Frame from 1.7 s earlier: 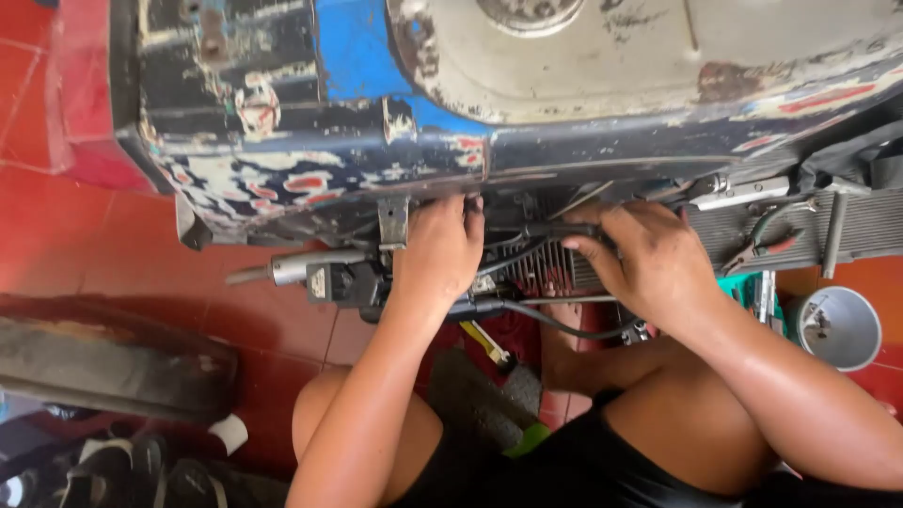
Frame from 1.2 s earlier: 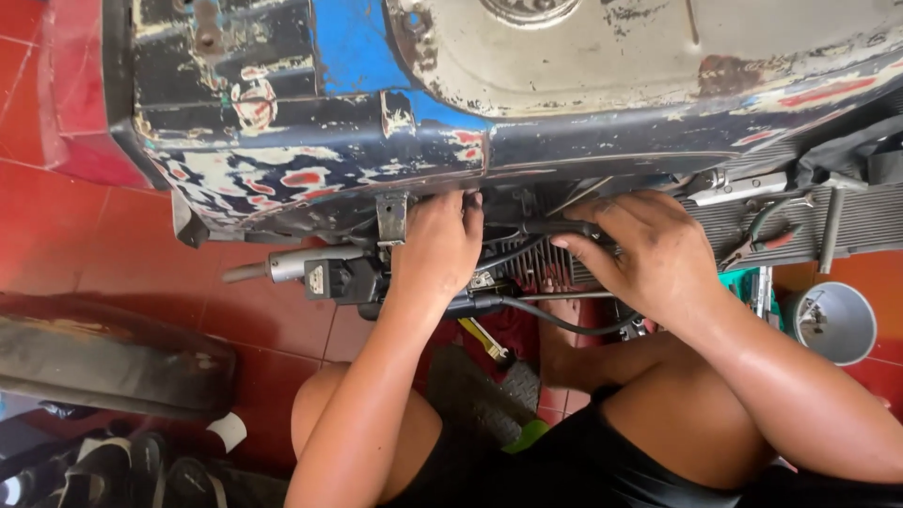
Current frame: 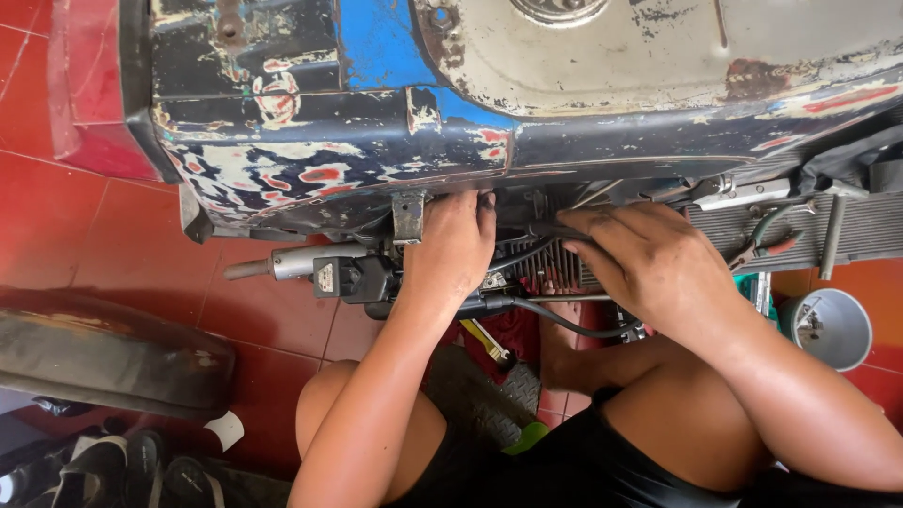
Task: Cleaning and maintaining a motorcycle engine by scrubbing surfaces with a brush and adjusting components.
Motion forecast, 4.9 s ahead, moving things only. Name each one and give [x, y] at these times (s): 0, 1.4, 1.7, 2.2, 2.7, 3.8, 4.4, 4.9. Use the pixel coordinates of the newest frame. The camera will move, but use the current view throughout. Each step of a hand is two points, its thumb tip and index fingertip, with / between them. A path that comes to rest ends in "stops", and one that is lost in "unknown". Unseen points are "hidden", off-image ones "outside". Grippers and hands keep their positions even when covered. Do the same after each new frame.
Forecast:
left hand: [488, 204]/[483, 204] [486, 213]/[487, 194] [484, 213]/[485, 197] [486, 216]/[490, 202] [484, 216]/[492, 200] [491, 216]/[491, 212] [468, 208]/[473, 212] [463, 214]/[478, 213]
right hand: [564, 245]/[571, 227] [556, 238]/[598, 240] [566, 242]/[563, 210] [567, 259]/[574, 233] [556, 250]/[582, 228] [574, 240]/[576, 216] [580, 229]/[591, 209] [569, 234]/[593, 210]

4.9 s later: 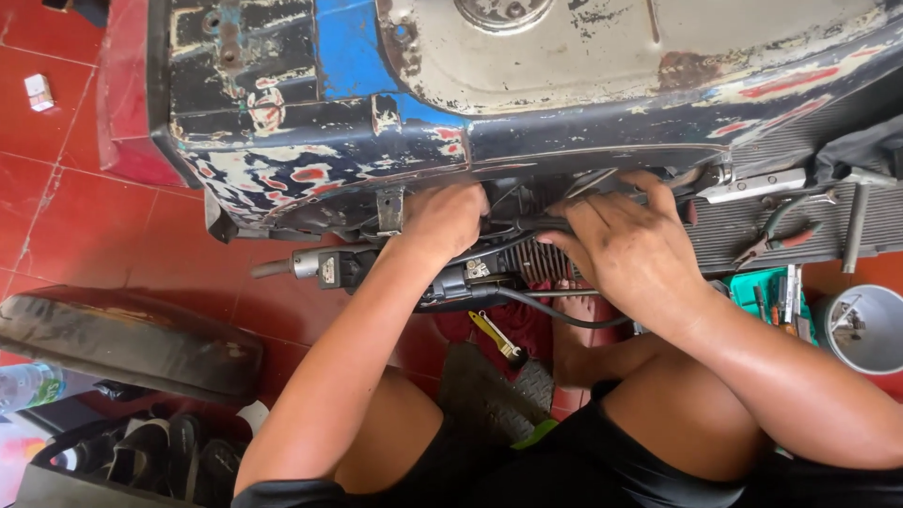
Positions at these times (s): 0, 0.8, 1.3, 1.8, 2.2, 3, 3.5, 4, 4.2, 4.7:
black-handled screwdriver: [536, 223] [629, 219] [612, 245] [590, 257] [590, 278] [583, 225] [583, 227] [621, 275] [591, 291] [516, 318]
left hand: [463, 219]/[478, 219] [491, 212]/[483, 185] [534, 269]/[505, 271] [496, 253]/[500, 232] [430, 261]/[433, 248] [442, 268]/[447, 256] [385, 258]/[390, 246] [349, 267]/[355, 249] [350, 304]/[337, 252] [390, 316]/[367, 244]
right hand: [545, 233]/[567, 211] [648, 215]/[656, 196] [596, 219]/[587, 213] [569, 267]/[577, 253] [580, 289]/[584, 275] [559, 218]/[555, 210] [562, 224]/[563, 206] [616, 282]/[602, 239] [575, 299]/[573, 257] [510, 336]/[496, 299]

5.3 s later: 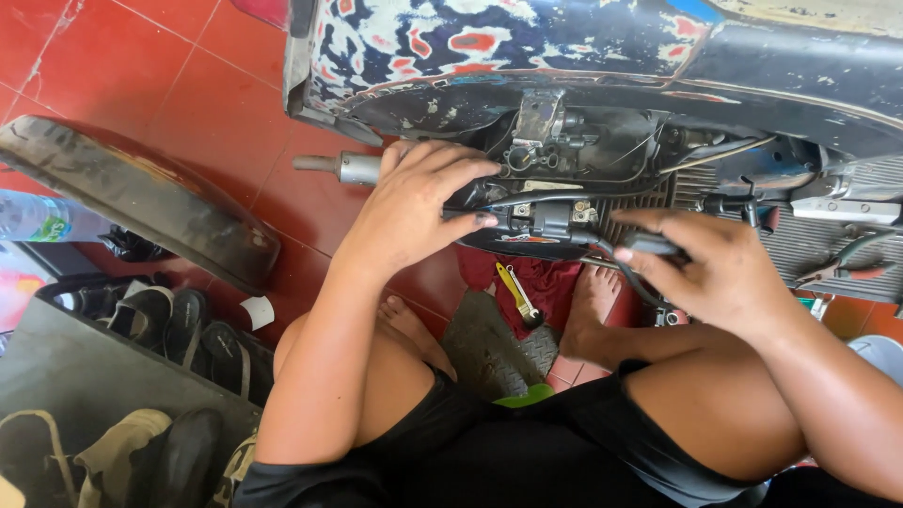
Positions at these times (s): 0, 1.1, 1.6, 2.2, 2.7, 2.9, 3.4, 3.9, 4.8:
black-handled screwdriver: [642, 244] [602, 204] [711, 181] [590, 247] [619, 235] [604, 234] [588, 253] [586, 232] [585, 252]
left hand: [488, 226]/[495, 172] [500, 204]/[514, 194] [508, 205]/[518, 186] [546, 249]/[549, 200] [574, 240]/[579, 214] [575, 240]/[573, 224] [557, 243]/[564, 224] [553, 238]/[552, 211] [543, 241]/[557, 206]
right hand: [627, 261]/[623, 215] [614, 212]/[609, 184] [716, 215]/[703, 141] [613, 265]/[607, 240] [622, 252]/[625, 239] [609, 252]/[610, 242] [601, 261]/[605, 239] [584, 245]/[606, 236] [625, 249]/[616, 238]

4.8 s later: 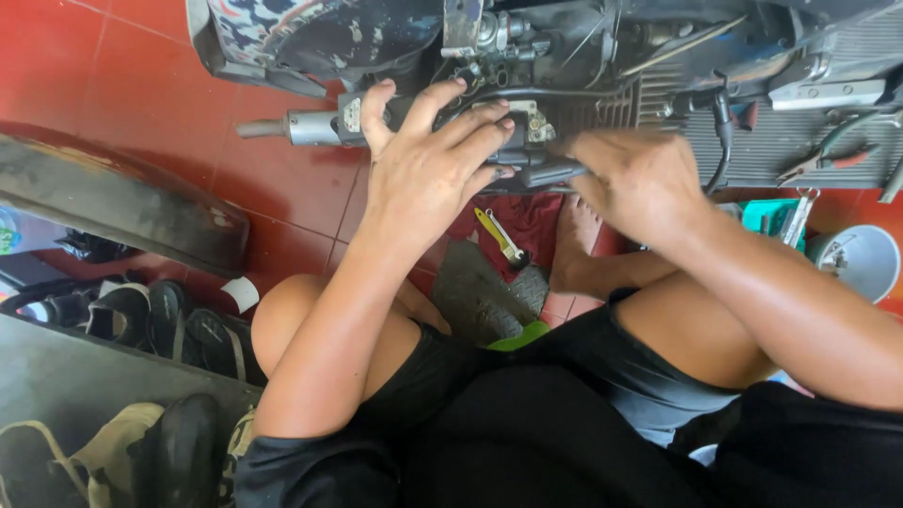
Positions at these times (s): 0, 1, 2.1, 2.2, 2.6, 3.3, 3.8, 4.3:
black-handled screwdriver: [547, 174] [560, 174] [575, 173] [577, 179] [573, 198] [580, 179] [585, 201] [584, 201]
left hand: [499, 165]/[507, 121] [497, 163]/[501, 127] [525, 167]/[520, 160] [529, 165]/[521, 164] [527, 160]/[530, 155] [530, 157]/[534, 158] [526, 155]/[531, 157] [522, 157]/[531, 159]
right hand: [589, 165]/[577, 153] [594, 167]/[574, 148] [576, 193]/[580, 170] [589, 192]/[576, 163] [606, 173]/[582, 156] [615, 161]/[584, 146] [605, 188]/[589, 171] [614, 188]/[585, 164]

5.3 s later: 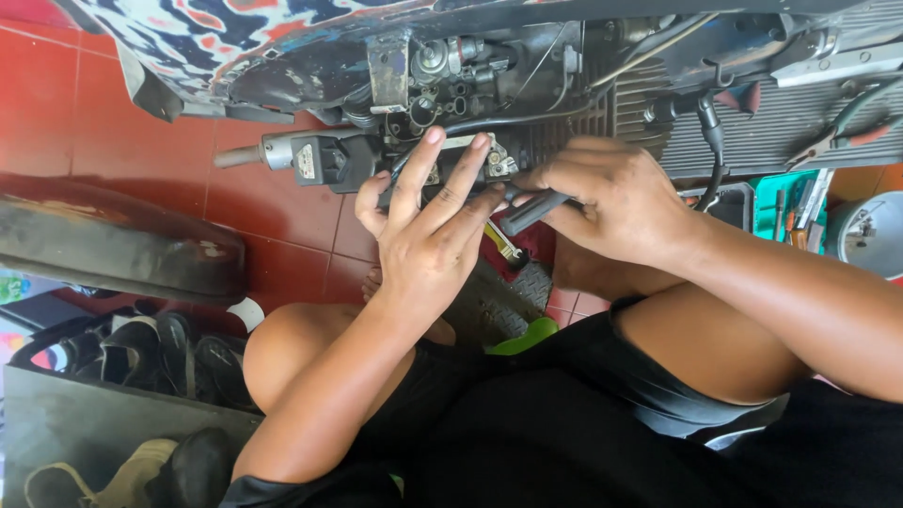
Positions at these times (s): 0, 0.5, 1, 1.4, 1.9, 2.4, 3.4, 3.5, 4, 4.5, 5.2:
black-handled screwdriver: [531, 213] [544, 220] [553, 219] [620, 196] [738, 152] [680, 193] [591, 172] [607, 136] [595, 145] [655, 143] [541, 170]
left hand: [492, 190]/[496, 198] [475, 175]/[479, 172] [450, 226]/[438, 162] [449, 198]/[437, 155] [566, 263]/[556, 246] [492, 257]/[494, 226] [488, 256]/[493, 223] [491, 255]/[495, 223] [494, 264]/[497, 219] [475, 239]/[453, 224] [330, 177]/[292, 101]
right hand: [536, 199]/[527, 186] [552, 196]/[540, 183] [570, 198]/[539, 167] [637, 189]/[609, 150] [726, 154]/[717, 128] [683, 203]/[705, 193] [579, 162]/[581, 147] [609, 141]/[610, 123] [614, 160]/[616, 138] [652, 160]/[646, 108] [577, 179]/[570, 136]

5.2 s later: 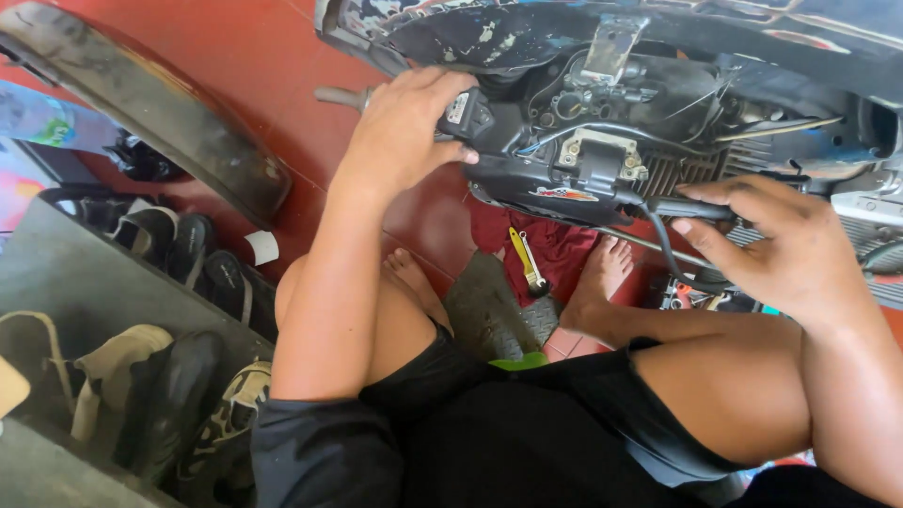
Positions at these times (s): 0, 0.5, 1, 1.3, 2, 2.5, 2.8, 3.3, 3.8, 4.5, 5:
black-handled screwdriver: [680, 207] [554, 270] [499, 298] stops
small silver wrench: [531, 260] [531, 260] [531, 260] [522, 257] [525, 255] [532, 257] [519, 247] [472, 223] [488, 124] [463, 113] [461, 127]
left hand: [460, 159]/[469, 86] [454, 157]/[458, 93] [454, 169]/[467, 87] [412, 92]/[401, 42] [450, 154]/[466, 98] [450, 155]/[464, 100] [453, 156]/[470, 95] [455, 152]/[470, 94] [457, 153]/[472, 91] [461, 153]/[477, 89] [465, 153]/[476, 89]
right hand: [685, 231]/[692, 195] [529, 297]/[532, 283] [528, 267]/[541, 249] [528, 277]/[531, 256] [524, 262]/[533, 245] [532, 259]/[542, 240] [521, 256]/[519, 247] [496, 245]/[489, 217] [533, 140]/[519, 111] [521, 118]/[513, 101] [515, 131]/[503, 115]

